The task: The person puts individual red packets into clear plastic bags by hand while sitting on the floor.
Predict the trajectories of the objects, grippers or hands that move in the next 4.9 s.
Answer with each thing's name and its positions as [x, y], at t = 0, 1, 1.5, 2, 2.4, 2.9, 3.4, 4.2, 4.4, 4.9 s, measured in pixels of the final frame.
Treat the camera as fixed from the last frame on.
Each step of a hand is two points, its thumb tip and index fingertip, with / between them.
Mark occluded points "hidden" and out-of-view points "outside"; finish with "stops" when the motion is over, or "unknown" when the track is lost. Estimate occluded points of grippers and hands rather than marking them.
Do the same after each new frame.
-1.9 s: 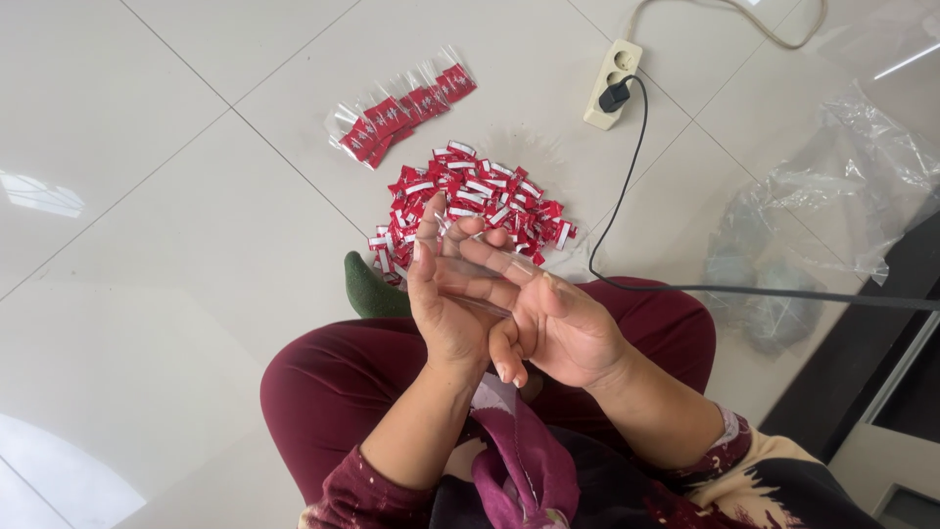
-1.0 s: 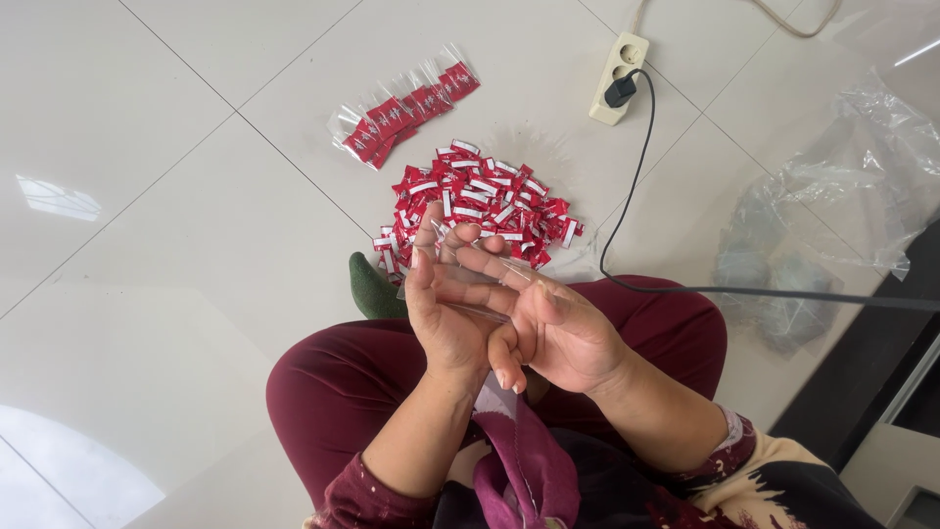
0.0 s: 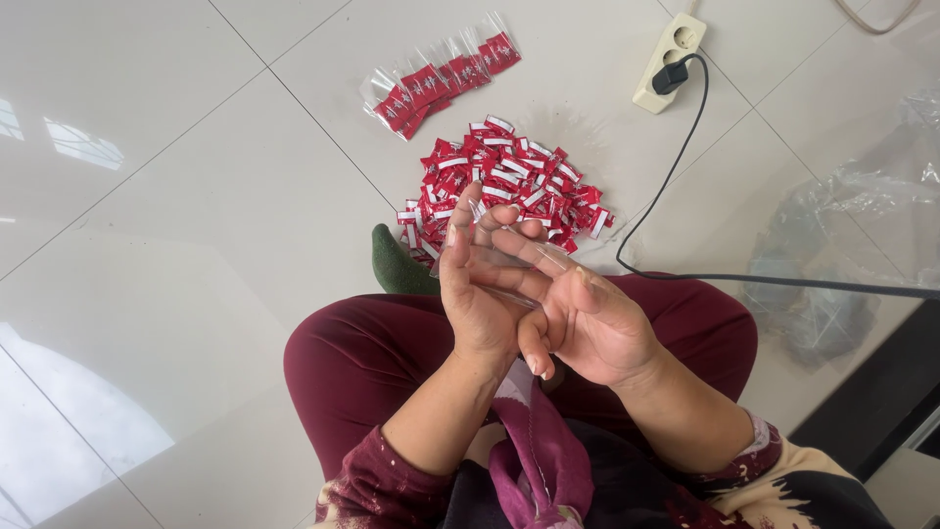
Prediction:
small clear plastic bag: [514, 264] [507, 238] [512, 234] [531, 259] [524, 265] [520, 265] [511, 271] [509, 241] [513, 245] [519, 256]
left hand: [457, 234]/[476, 189] [447, 208]/[468, 170] [455, 206]/[470, 168] [486, 223]/[497, 180] [526, 243]/[535, 189] [466, 236]/[477, 175] [449, 243]/[467, 183] [459, 208]/[468, 170] [471, 204]/[481, 173] [484, 207]/[498, 184]
right hand: [577, 278]/[497, 232] [566, 245]/[483, 211] [578, 251]/[493, 208] [621, 285]/[511, 219] [628, 307]/[527, 222] [621, 312]/[517, 223] [593, 315]/[502, 230] [581, 262]/[494, 212] [591, 259]/[500, 215] [539, 308]/[491, 245]

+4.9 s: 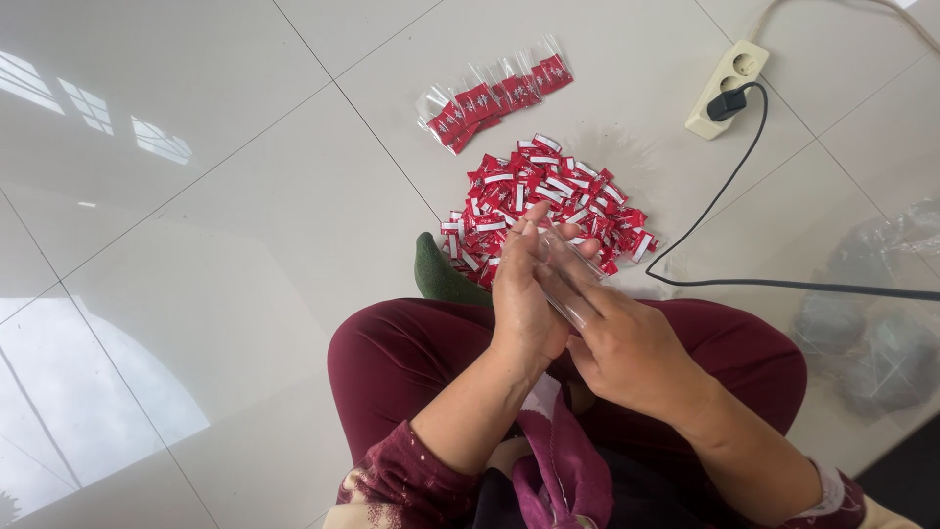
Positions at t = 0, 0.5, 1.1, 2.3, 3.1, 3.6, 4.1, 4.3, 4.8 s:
small clear plastic bag: [562, 278] [578, 281] [586, 290] [556, 210] [519, 191] [511, 196] [497, 192] [504, 195] [532, 202]
red packet: hidden hidden hidden hidden hidden [587, 213] [565, 200] [553, 208] [557, 203]
left hand: [531, 227]/[546, 206] [553, 240]/[566, 219] [551, 243]/[574, 224] [528, 162]/[546, 149] [479, 158]/[495, 147] [476, 162]/[492, 153] [456, 164]/[470, 154] [460, 169]/[472, 155] [492, 172]/[500, 150]
right hand: [579, 331]/[537, 266] [571, 336]/[571, 309] [582, 357]/[559, 279] [564, 271]/[544, 206] [615, 198]/[614, 190] [580, 222]/[579, 216] [576, 206]/[577, 203] [562, 214]/[565, 209] [561, 205]/[562, 184]

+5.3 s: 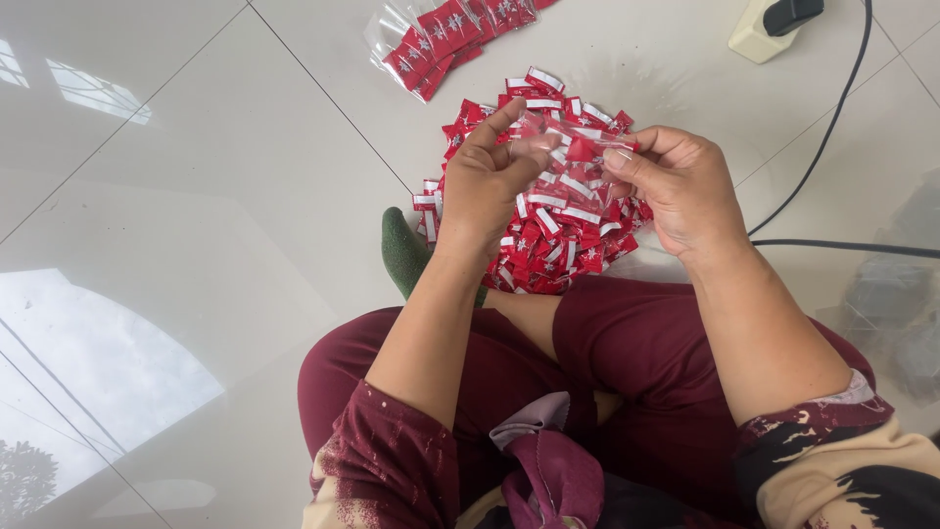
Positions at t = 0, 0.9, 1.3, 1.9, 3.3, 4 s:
small clear plastic bag: [568, 154] [573, 181] [571, 176] [582, 175] [587, 182] [568, 152]
red packet: [593, 147] [583, 164] [581, 165] [586, 159] [576, 165] [557, 142]
left hand: [545, 154]/[521, 104] [568, 189]/[550, 131] [569, 194]/[552, 137] [570, 181]/[551, 123] [569, 186]/[553, 117] [555, 166]/[532, 104]
right hand: [607, 156]/[611, 154] [587, 180]/[595, 183] [587, 179]/[592, 187] [596, 169]/[600, 184] [611, 172]/[610, 177] [673, 138]/[620, 135]

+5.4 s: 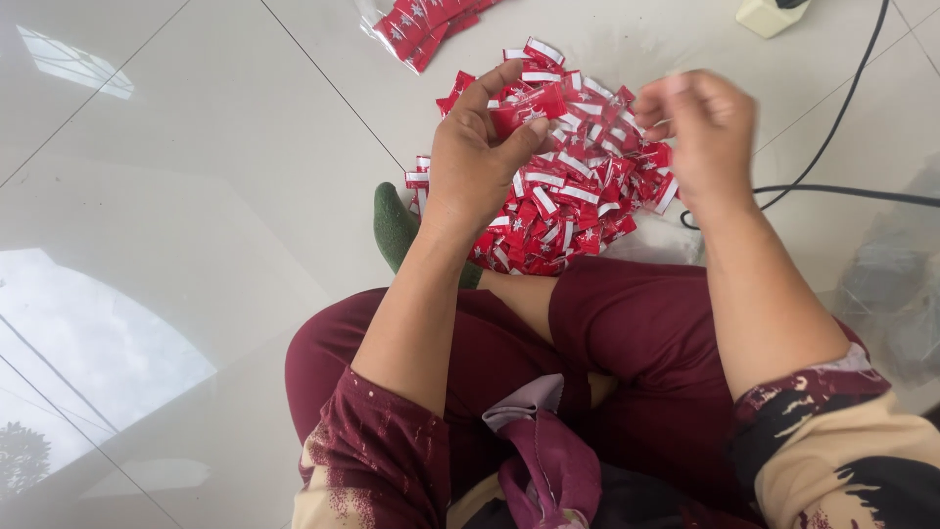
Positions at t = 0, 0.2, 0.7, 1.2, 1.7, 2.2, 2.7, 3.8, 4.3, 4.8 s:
small clear plastic bag: [561, 118] [553, 119] [541, 111] [547, 98] [557, 112] [562, 121] [567, 121] [574, 129] [574, 128] [571, 120]
red packet: [529, 110] [522, 111] [512, 104] [511, 96] [522, 106] [531, 111] [535, 113] [544, 122] [544, 120] [534, 114]
red packet: hidden hidden [574, 158] [629, 114] [668, 77] [647, 94] [638, 106] [605, 132] [606, 131] [602, 123]
left hand: [542, 127]/[520, 68] [540, 125]/[514, 73] [533, 119]/[503, 66] [528, 112]/[502, 57] [541, 121]/[518, 64] [547, 127]/[529, 70] [549, 128]/[531, 71] [552, 140]/[531, 85] [546, 141]/[525, 91] [540, 135]/[516, 89]
right hand: [670, 76]/[645, 99] [573, 166]/[570, 154] [570, 164]/[565, 162] [650, 99]/[654, 72] [701, 72]/[708, 57] [678, 82]/[681, 72] [663, 93]/[667, 83] [634, 121]/[642, 108] [633, 122]/[645, 108] [667, 91]/[640, 99]

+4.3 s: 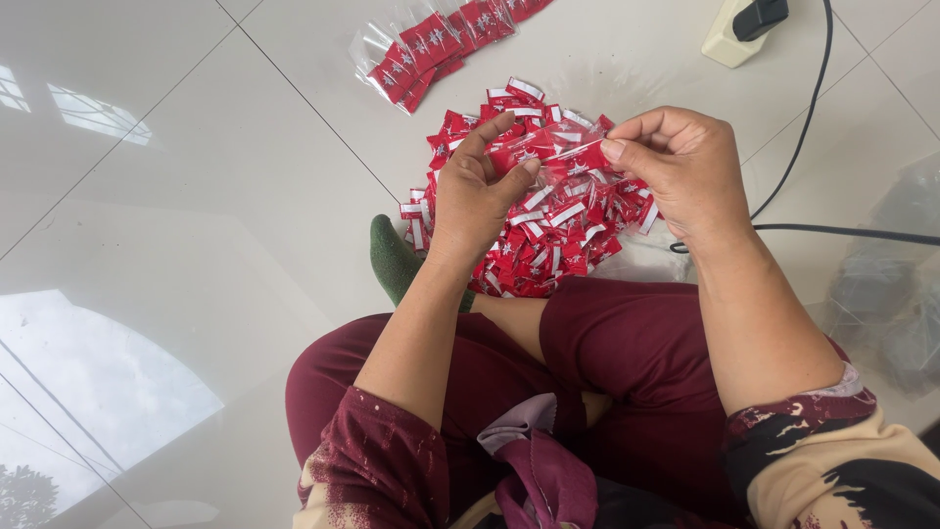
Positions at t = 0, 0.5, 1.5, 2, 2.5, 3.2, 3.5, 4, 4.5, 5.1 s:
red packet: [521, 150] [513, 144] [516, 146] [522, 151] [520, 150] [524, 151] [526, 151] [533, 147] [536, 144] [544, 140]
red packet: [579, 157] [573, 150] [566, 159] [558, 154] [556, 154] [556, 145] [553, 146] [550, 166] stops
left hand: [524, 168]/[503, 124] [519, 163]/[495, 123] [524, 165]/[506, 124] [525, 162]/[520, 127] [526, 159]/[519, 126] [517, 163]/[522, 132] [516, 168]/[518, 132] [521, 168]/[527, 127] [535, 191]/[519, 130] [538, 190]/[517, 125]
right hand: [603, 148]/[612, 135] [629, 119]/[607, 128] [613, 136]/[590, 143] [613, 146]/[585, 157] [616, 145]/[590, 152] [614, 137]/[588, 145] [613, 138]/[592, 149] [610, 144]/[584, 157] [605, 142]/[577, 153] [614, 153]/[589, 167]

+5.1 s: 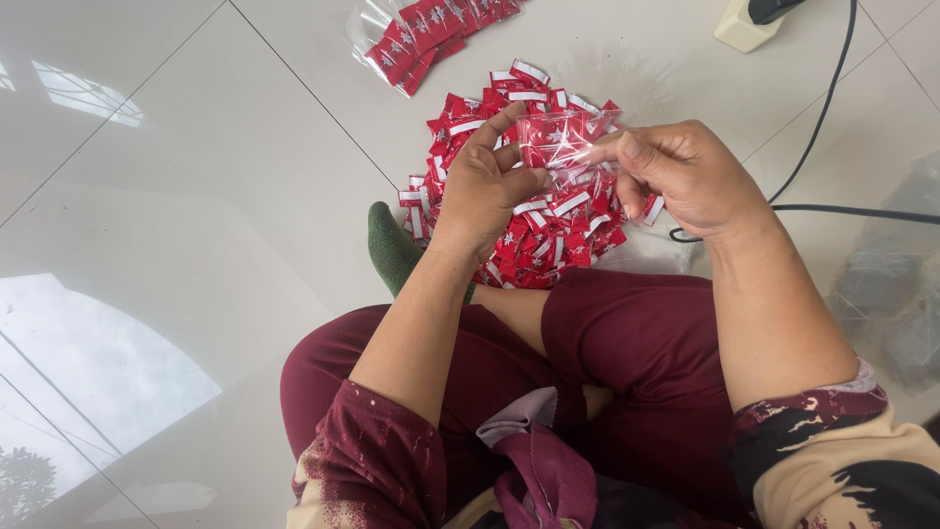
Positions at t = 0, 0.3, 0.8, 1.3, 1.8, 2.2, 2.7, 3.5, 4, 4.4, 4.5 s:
small clear plastic bag: [567, 143] [567, 142] [568, 141] [566, 140] [569, 139] [564, 140] [543, 126] [512, 117] [537, 106] stops
red packet: [551, 128] [552, 127] [553, 126] [551, 125] [551, 126] [548, 126] [518, 108] [489, 107] [511, 98] stops
red packet: [554, 154] [554, 152] [555, 152] [553, 149] [553, 150] [551, 150] [524, 133] [501, 127] [522, 124] stops
red packet: hidden hidden hidden hidden hidden hidden hidden [569, 148] [649, 94] [642, 103] [641, 105]
left hand: [543, 180]/[522, 111] [543, 177]/[527, 112] [538, 177]/[526, 116] [542, 164]/[530, 108] [543, 164]/[529, 108] [532, 154]/[522, 110] [510, 138]/[499, 107] [486, 130]/[477, 110] [505, 135]/[492, 103] [509, 133]/[500, 102] [510, 134]/[502, 106]
right hand: [624, 142]/[597, 157] [623, 138]/[593, 153] [620, 132]/[586, 150] [620, 137]/[589, 155] [620, 138]/[592, 151] [612, 143]/[587, 151] [632, 103]/[617, 117] [558, 164]/[560, 143] [649, 99]/[654, 79] [644, 105]/[644, 87] [643, 107]/[643, 86]

